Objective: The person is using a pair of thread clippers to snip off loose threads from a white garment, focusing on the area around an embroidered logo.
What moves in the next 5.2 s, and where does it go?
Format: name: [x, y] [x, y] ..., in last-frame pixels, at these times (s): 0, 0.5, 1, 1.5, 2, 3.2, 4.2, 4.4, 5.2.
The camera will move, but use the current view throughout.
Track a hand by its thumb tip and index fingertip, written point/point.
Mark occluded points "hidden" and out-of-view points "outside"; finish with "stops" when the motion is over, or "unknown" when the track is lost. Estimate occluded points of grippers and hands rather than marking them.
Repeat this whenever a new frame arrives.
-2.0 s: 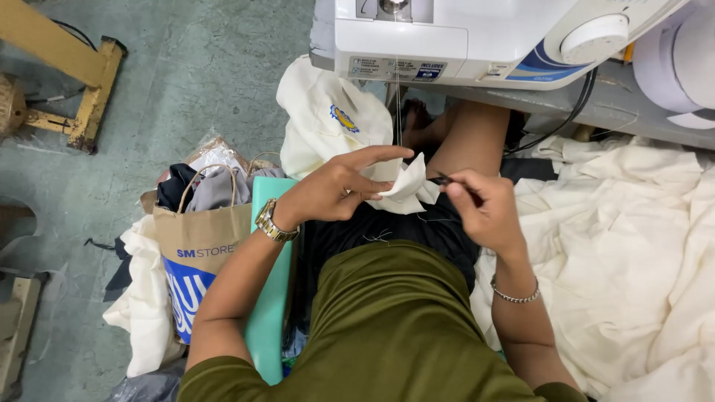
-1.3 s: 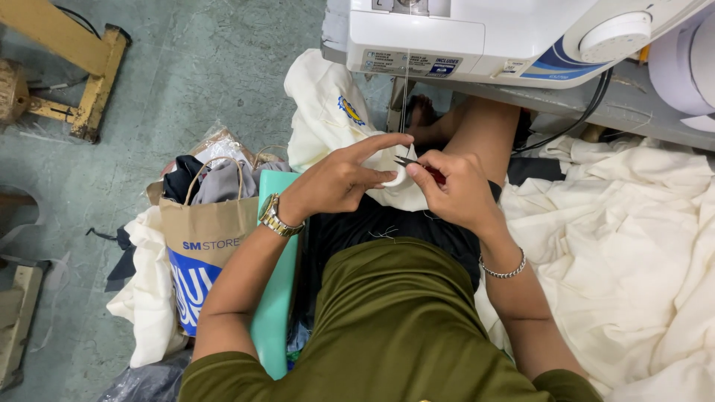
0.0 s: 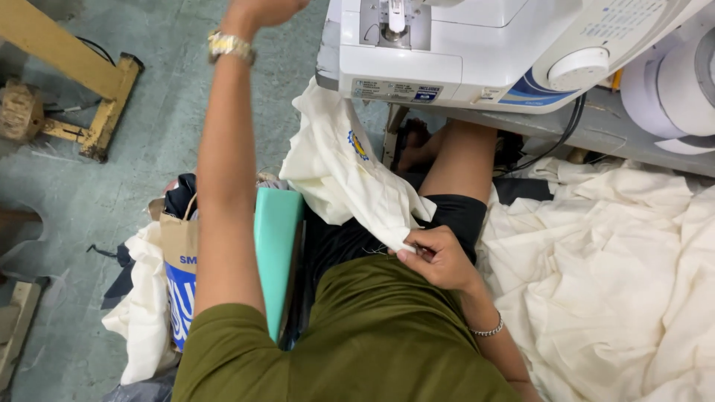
white garment with embroidered logo: [352, 162] [346, 191] [376, 217] [421, 268] [359, 263] [364, 247] [365, 249] stops
red-handled thread clippers: [418, 252] [414, 298] [503, 342] [676, 369] [502, 255] [449, 212] [446, 212] [445, 212] [476, 203]
right hand: [395, 250]/[407, 263] [389, 304]/[411, 305] [473, 364]/[484, 352] [619, 360]/[626, 363] [479, 250]/[482, 261] [431, 209]/[440, 207] [429, 208]/[438, 208] [428, 207]/[438, 207] [452, 215]/[454, 171]

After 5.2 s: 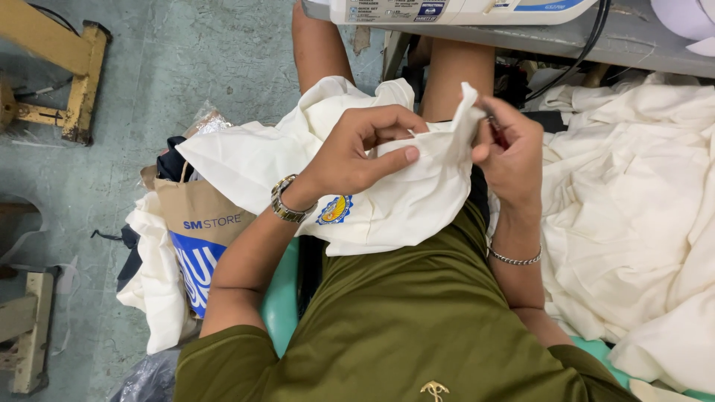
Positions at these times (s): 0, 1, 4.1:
white garment with embroidered logo: [374, 198] [367, 192] [390, 148]
red-handled thread clippers: [494, 128] [453, 194] [544, 152]
left hand: [417, 148]/[433, 133] [401, 154]/[408, 111] [449, 76]/[474, 43]
right hand: [469, 143]/[465, 97] [420, 239]/[419, 186] [478, 165]/[510, 127]

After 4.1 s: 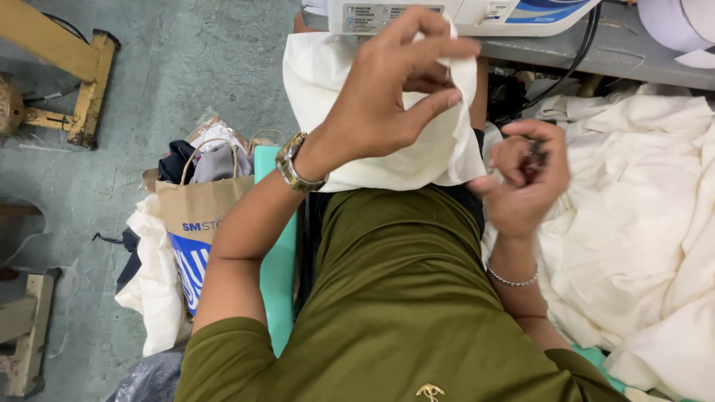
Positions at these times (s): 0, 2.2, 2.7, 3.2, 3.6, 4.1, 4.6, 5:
white garment with embroidered logo: [385, 151] [443, 150] [441, 142] stops
red-handled thread clippers: [535, 156] [590, 118] [446, 188] [436, 186] [440, 187] [441, 188] [435, 191] [424, 196]
left hand: [442, 82]/[465, 51] [375, 178]/[399, 162] [387, 196]/[411, 155] [384, 198]/[408, 151] [382, 195]/[407, 149] [379, 197]/[405, 149] [387, 203]/[415, 153] [386, 177]/[406, 133]
right hand: [471, 169]/[502, 133] [565, 106]/[587, 93] [430, 193]/[435, 188] [424, 183]/[428, 187] [428, 183]/[433, 189] [427, 187]/[431, 192] [425, 184]/[427, 197] [405, 199]/[413, 192]

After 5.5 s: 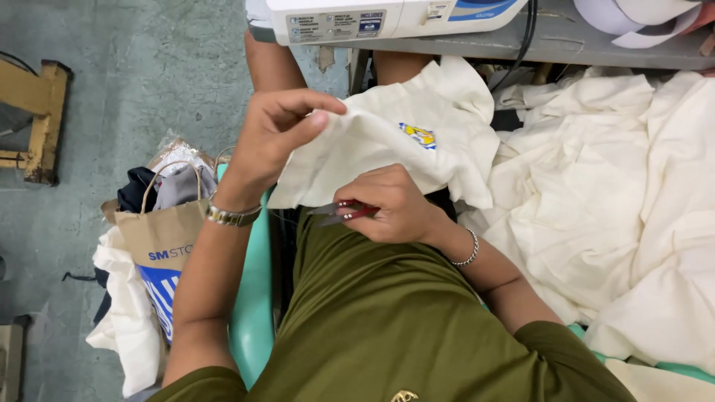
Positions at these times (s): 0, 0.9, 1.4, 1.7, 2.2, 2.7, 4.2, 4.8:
white garment with embroidered logo: [397, 140] [383, 135] stops
red-handled thread clippers: [346, 210] [381, 157] [379, 161] [389, 156] [391, 157] [384, 161] [392, 169] [402, 172]
left hand: [333, 131]/[348, 118] [349, 176]/[355, 118] [352, 179]/[359, 122] [350, 182]/[360, 123] [351, 184]/[362, 126] [349, 197]/[360, 118] [362, 170]/[358, 124] [355, 176]/[361, 127]
right hand: [334, 209]/[336, 201] [368, 164]/[381, 153] [366, 164]/[379, 161] [376, 156]/[388, 158] [377, 153]/[388, 162] [356, 169]/[382, 173] [379, 165]/[389, 176] [391, 164]/[398, 183]

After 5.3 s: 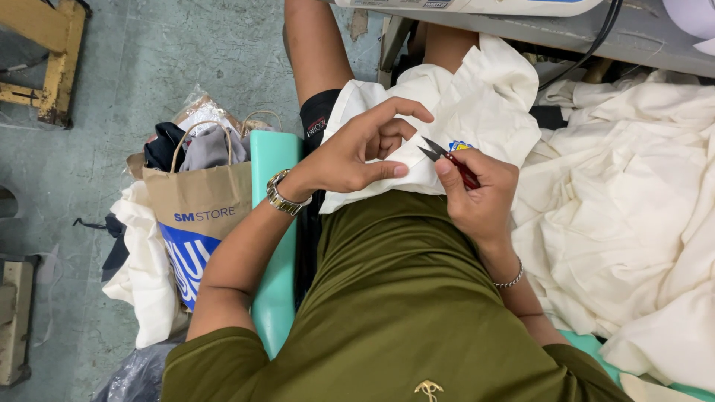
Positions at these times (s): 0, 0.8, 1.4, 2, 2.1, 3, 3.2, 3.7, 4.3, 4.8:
white garment with embroidered logo: [445, 123] [446, 126] [444, 130] [427, 131] [426, 131] [427, 135] stops
red-handled thread clippers: [450, 162] [446, 165] [398, 198] [442, 153] [441, 154] [453, 155] [450, 153] [448, 153] [424, 173] [398, 199]
left hand: [407, 165]/[428, 116] [408, 183]/[429, 118] [410, 162]/[425, 111] [396, 149]/[404, 103] [396, 152]/[407, 104] [399, 159]/[419, 114] [400, 161]/[421, 117] [403, 167]/[425, 118] [406, 149]/[422, 112] [407, 149]/[418, 98]
right hand: [442, 151]/[443, 173] [429, 159]/[437, 170] [388, 192]/[394, 194] [431, 152]/[441, 152] [427, 153]/[438, 155] [441, 149]/[444, 163] [438, 148]/[441, 163] [436, 147]/[437, 161] [407, 168]/[417, 182] [389, 191]/[398, 202]

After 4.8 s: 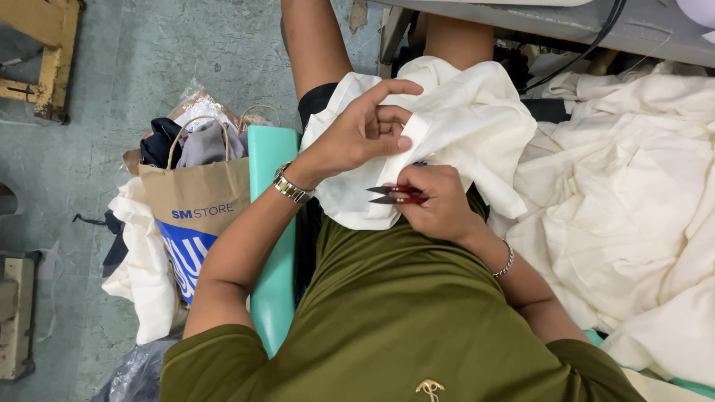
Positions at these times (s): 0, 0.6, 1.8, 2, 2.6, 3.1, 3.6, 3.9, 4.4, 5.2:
white garment with embroidered logo: [430, 134] [427, 139] [425, 135] [424, 136] [429, 136] [427, 131] [425, 132] [424, 137] [405, 143] [422, 138]
red-handled thread clippers: [399, 194] [458, 159] [449, 157] [462, 156] [447, 152] [433, 149] [408, 163] [403, 187] [418, 180] [447, 166]
left hand: [407, 143]/[419, 91] [400, 163]/[416, 97] [405, 176]/[426, 110] [402, 178]/[427, 110] [402, 179]/[432, 117] [404, 128]/[414, 87] [411, 124]/[414, 132] [406, 120]/[414, 99] [378, 122]/[395, 120] [423, 94]/[442, 103]
right hand: [389, 187]/[399, 198] [457, 167]/[444, 164] [434, 156]/[444, 159] [442, 159]/[453, 157] [426, 141]/[439, 139] [410, 145]/[426, 153] [401, 163]/[407, 161] [388, 194]/[389, 177] [437, 162]/[485, 77] [457, 144]/[442, 132]

